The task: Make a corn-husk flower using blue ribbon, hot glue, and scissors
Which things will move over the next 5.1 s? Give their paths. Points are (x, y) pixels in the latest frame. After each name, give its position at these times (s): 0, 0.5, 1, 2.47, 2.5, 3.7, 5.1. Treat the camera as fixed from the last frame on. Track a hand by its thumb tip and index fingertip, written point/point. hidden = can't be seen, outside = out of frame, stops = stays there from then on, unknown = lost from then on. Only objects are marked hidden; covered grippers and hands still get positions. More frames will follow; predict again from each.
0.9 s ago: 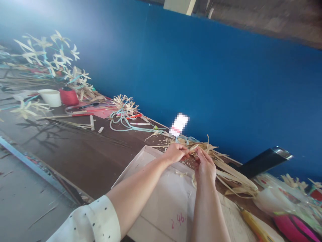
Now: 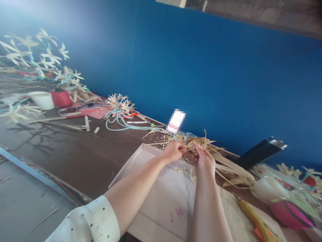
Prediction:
small corn-husk piece: (191, 149) (192, 149) (191, 149) (189, 149) (189, 149) (187, 148) (184, 145)
right hand: (196, 144)/(196, 148) (198, 144)/(197, 147) (197, 144)/(198, 147) (191, 143)/(190, 145) (191, 143)/(190, 145) (191, 143)/(192, 145) (187, 145)/(185, 143)

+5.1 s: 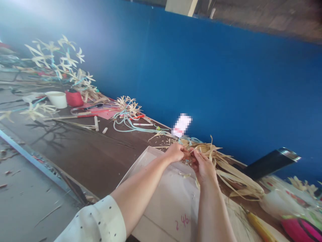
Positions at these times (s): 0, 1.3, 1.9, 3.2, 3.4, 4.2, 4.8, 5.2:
left hand: (190, 155)/(188, 156) (190, 154)/(187, 153) (191, 154)/(185, 153) (189, 151)/(187, 152) (191, 152)/(188, 153) (195, 150)/(195, 149) (189, 147)/(189, 148) (189, 147)/(188, 149)
right hand: (194, 150)/(192, 149) (191, 150)/(190, 149) (190, 150)/(188, 148) (191, 148)/(190, 149) (191, 149)/(190, 149) (191, 150)/(190, 152) (184, 152)/(183, 150) (185, 151)/(185, 150)

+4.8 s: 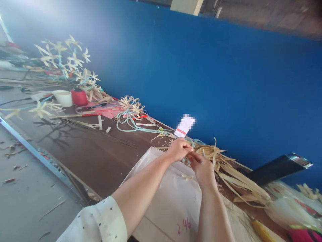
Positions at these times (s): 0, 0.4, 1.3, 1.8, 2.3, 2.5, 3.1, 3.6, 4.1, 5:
small corn-husk piece: (193, 151) (192, 150) (189, 148) (189, 150) (190, 146) (188, 148) stops
left hand: (193, 149)/(193, 151) (192, 149)/(191, 151) (190, 145)/(190, 147) (190, 148)/(190, 147) (191, 141)/(189, 146) (190, 144)/(187, 148) (190, 142)/(188, 146) (189, 140)/(186, 148) (187, 143)/(185, 147) (187, 135)/(189, 141)

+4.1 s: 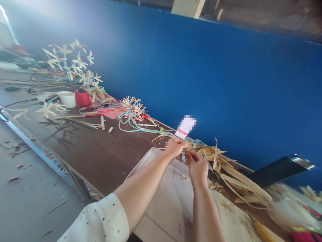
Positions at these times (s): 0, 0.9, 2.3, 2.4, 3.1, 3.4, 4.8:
left hand: (188, 143)/(186, 148) (188, 136)/(190, 141) (190, 142)/(189, 145) (189, 143)/(188, 146) (185, 137)/(184, 142) stops

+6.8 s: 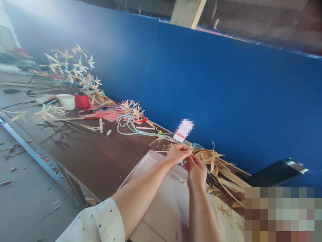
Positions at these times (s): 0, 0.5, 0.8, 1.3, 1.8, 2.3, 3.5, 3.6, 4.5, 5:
small corn-husk piece: (191, 151) (190, 150) (192, 152) (190, 154) (193, 153) (191, 153) (190, 154) (191, 154) (193, 157) (192, 155)
left hand: (191, 152)/(190, 152) (189, 149)/(188, 151) (193, 154)/(192, 155) (190, 156)/(191, 158) (189, 154)/(189, 157) (189, 155)/(188, 158) (189, 155)/(188, 159) (190, 156)/(189, 160) (193, 155)/(193, 161) (195, 159)/(191, 161)
right hand: (187, 153)/(186, 153) (193, 154)/(193, 153) (194, 153)/(194, 153) (194, 155)/(193, 154) (195, 154)/(192, 152) (195, 153)/(193, 155) (194, 154)/(192, 154) (194, 154)/(193, 155) (198, 155)/(198, 159) (195, 155)/(195, 153)

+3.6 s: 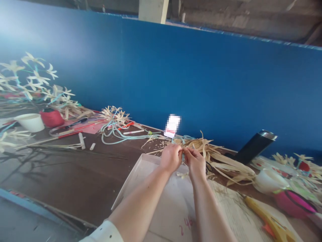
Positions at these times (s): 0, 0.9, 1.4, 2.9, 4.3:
small corn-husk piece: (183, 149) (185, 151) (183, 149) (179, 147) (171, 153)
left hand: (181, 150)/(181, 154) (184, 149)/(185, 155) (187, 152)/(184, 155) (181, 147)/(181, 150) (171, 153)/(173, 154)
right hand: (185, 147)/(184, 148) (188, 148)/(189, 152) (186, 148)/(186, 146) (201, 146)/(198, 147) (237, 168)/(235, 163)

